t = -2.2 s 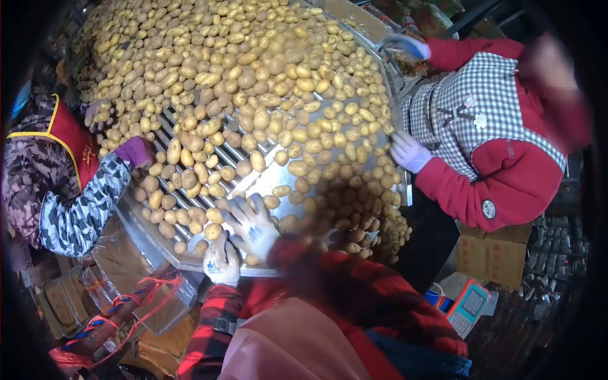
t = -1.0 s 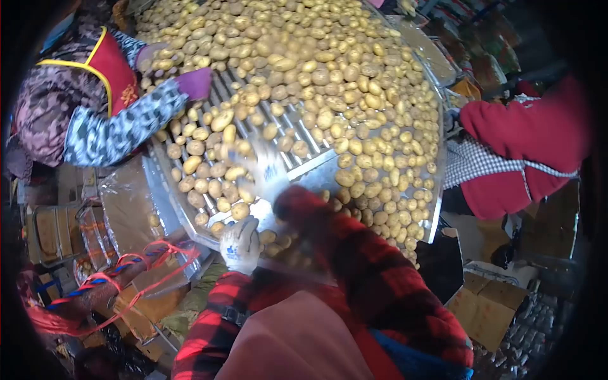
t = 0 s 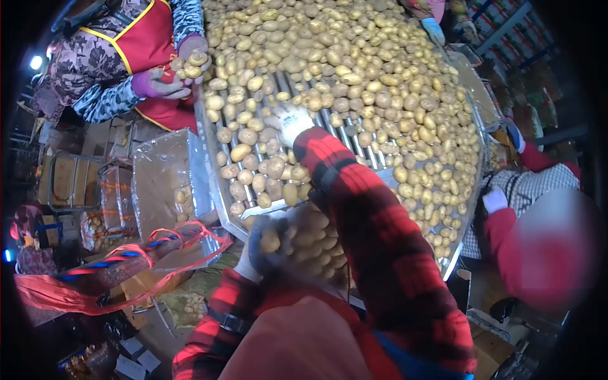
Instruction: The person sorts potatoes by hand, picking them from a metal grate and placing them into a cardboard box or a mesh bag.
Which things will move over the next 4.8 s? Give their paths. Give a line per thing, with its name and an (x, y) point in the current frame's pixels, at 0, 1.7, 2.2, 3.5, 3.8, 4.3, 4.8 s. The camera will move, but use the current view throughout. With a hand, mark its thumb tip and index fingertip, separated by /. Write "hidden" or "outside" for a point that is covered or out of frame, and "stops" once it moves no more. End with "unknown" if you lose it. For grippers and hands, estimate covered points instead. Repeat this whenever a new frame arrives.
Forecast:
handful of yellow potatoes: (270, 241) (205, 290) hidden hidden hidden hidden hidden
left hand: (288, 238)/(287, 224) (191, 268)/(211, 262) (178, 304)/(180, 285) (295, 278)/(303, 261) (253, 251)/(274, 251) (236, 274)/(246, 269) (229, 269)/(250, 254)
right hand: (276, 126)/(266, 115) (302, 277)/(291, 266) (172, 318)/(166, 304) (325, 243)/(327, 224) (279, 216)/(276, 200) (220, 176)/(222, 173) (258, 293)/(258, 277)

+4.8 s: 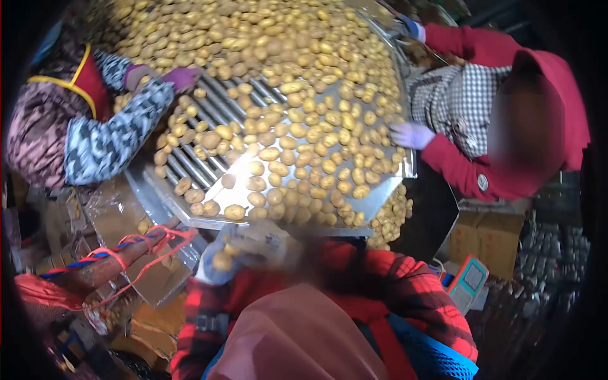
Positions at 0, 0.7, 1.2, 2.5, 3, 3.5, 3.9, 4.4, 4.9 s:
small round yellow potato: (222, 260) (179, 265) (179, 265) (179, 265) (179, 265) (179, 265) (179, 265) hidden hidden
left hand: (216, 244)/(228, 223) (184, 269)/(189, 269) (290, 221)/(299, 222) (244, 243)/(255, 244) (228, 324)/(229, 329) (226, 280)/(229, 275) (232, 237)/(240, 226) (226, 343)/(222, 345) (221, 296)/(218, 291)
right hand: (249, 251)/(242, 236) (310, 231)/(302, 217) (301, 181)/(298, 171) (265, 248)/(256, 222) (280, 185)/(273, 168) (263, 140)/(258, 132) (235, 208)/(227, 202) (255, 146)/(250, 145) (217, 170)/(215, 164)

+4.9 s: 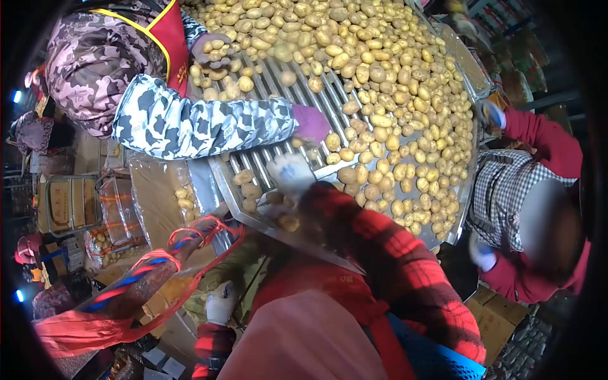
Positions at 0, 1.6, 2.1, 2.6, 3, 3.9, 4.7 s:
handful of small yellow potatoes: hidden hidden (263, 216) (258, 225) (253, 231) (262, 216) (290, 216)
left hand: (232, 290)/(229, 283) (265, 254)/(272, 240) (267, 216)/(272, 203) (259, 208)/(273, 196) (242, 211)/(260, 201) (263, 202)/(267, 186) (284, 201)/(301, 198)
right hand: (278, 176)/(277, 169) (264, 195)/(259, 183) (311, 167)/(310, 163) (296, 140)/(295, 133) (259, 118)/(257, 109) (266, 182)/(261, 174) (332, 133)/(331, 127)

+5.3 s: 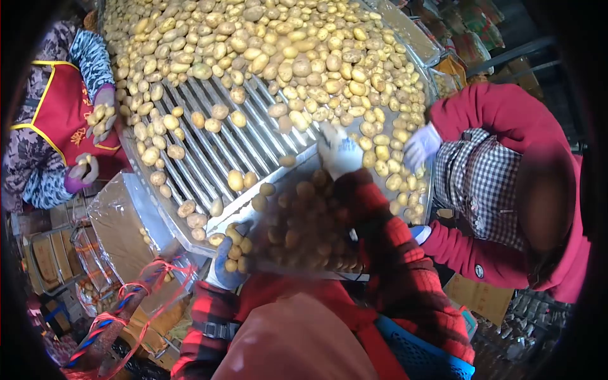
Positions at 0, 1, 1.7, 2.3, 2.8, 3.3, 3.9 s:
handful of small yellow potatoes: (237, 251) (226, 258) (226, 290) (175, 309) (146, 354) (157, 329) (89, 272)
oval yellow potato: hidden hidden hidden hidden (184, 354) (162, 331) (133, 293)
left hand: (224, 236)/(243, 225) (210, 249)/(231, 232) (220, 294)/(225, 292) (156, 304)/(160, 297) (137, 355)/(130, 345) (149, 325)/(152, 315) (79, 270)/(80, 260)
right hand: (318, 144)/(319, 130) (275, 146)/(272, 137) (215, 82)/(220, 71) (256, 200)/(254, 194) (181, 357)/(181, 348) (148, 336)/(137, 324) (138, 294)/(126, 289)

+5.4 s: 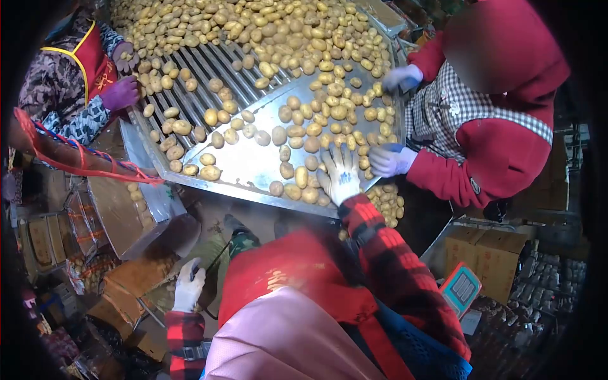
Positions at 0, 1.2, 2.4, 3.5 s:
left hand: (200, 272)/(196, 261) (200, 230)/(204, 214) (190, 206)/(193, 194) (186, 301)/(187, 302)
right hand: (322, 178)/(324, 157) (199, 230)/(196, 214) (214, 159)/(209, 154) (271, 189)/(263, 174)

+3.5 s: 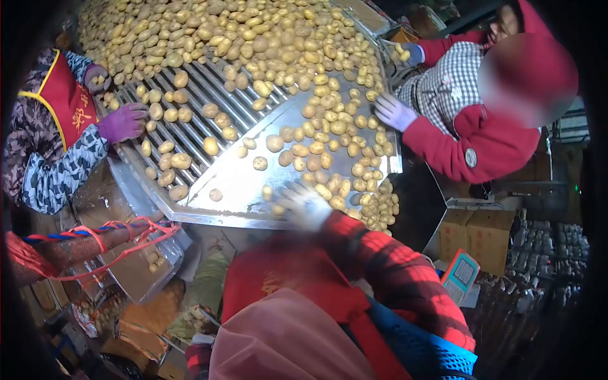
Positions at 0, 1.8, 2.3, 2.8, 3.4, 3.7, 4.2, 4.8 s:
handful of small yellow potatoes: hidden hidden hidden hidden hidden (237, 174) (239, 183) (217, 172)
left hand: (209, 333)/(210, 334) (206, 178)/(194, 160) (211, 179)/(205, 167) (211, 180)/(205, 170) (209, 153)/(230, 149) (234, 159)/(242, 145) (233, 168)/(249, 162) (200, 159)/(221, 141)
right hand: (285, 215)/(275, 201) (203, 117)/(197, 99) (260, 168)/(263, 144) (247, 108)/(252, 87) (246, 119)/(244, 114) (272, 76)/(268, 73) (282, 89)/(289, 84) (240, 100)/(230, 87)

